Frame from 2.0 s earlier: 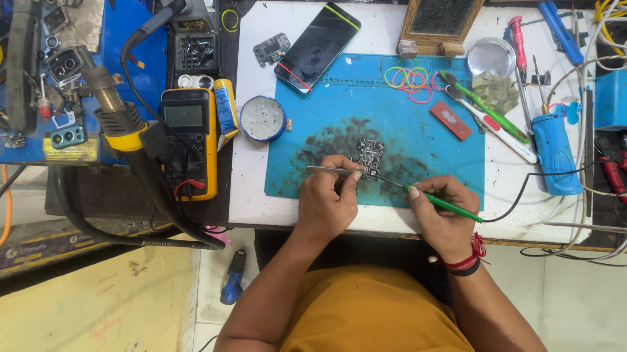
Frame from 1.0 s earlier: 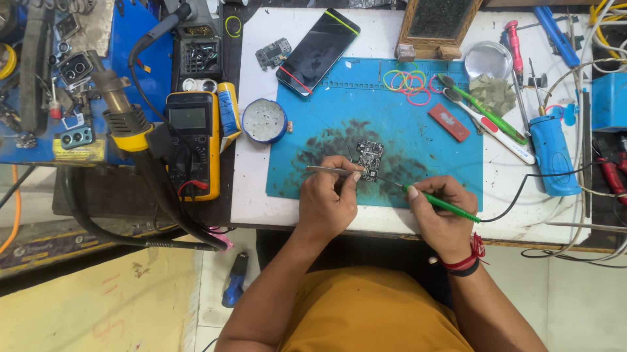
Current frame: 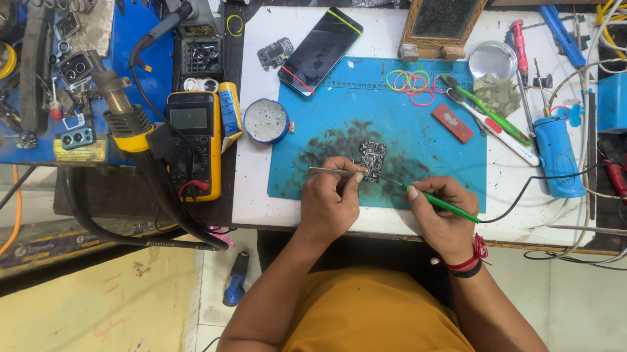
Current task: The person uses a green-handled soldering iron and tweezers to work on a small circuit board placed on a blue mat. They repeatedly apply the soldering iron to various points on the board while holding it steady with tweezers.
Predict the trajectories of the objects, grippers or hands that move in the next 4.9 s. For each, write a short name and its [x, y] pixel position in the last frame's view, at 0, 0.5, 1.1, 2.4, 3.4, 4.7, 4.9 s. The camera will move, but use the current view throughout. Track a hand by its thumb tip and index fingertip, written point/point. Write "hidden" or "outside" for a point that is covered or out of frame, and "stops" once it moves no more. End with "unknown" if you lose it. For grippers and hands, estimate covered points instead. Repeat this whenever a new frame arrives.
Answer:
green-handled soldering iron: [434, 200] [434, 201] [436, 200] [404, 180] [431, 204] stops
small black circuit board with silver components: [371, 158] [371, 158] [371, 158] [380, 174] [384, 169] stops
right hand: [414, 191]/[416, 188] [414, 191]/[416, 189] [417, 191]/[419, 189] [384, 188]/[391, 157] [413, 194]/[415, 190] stops

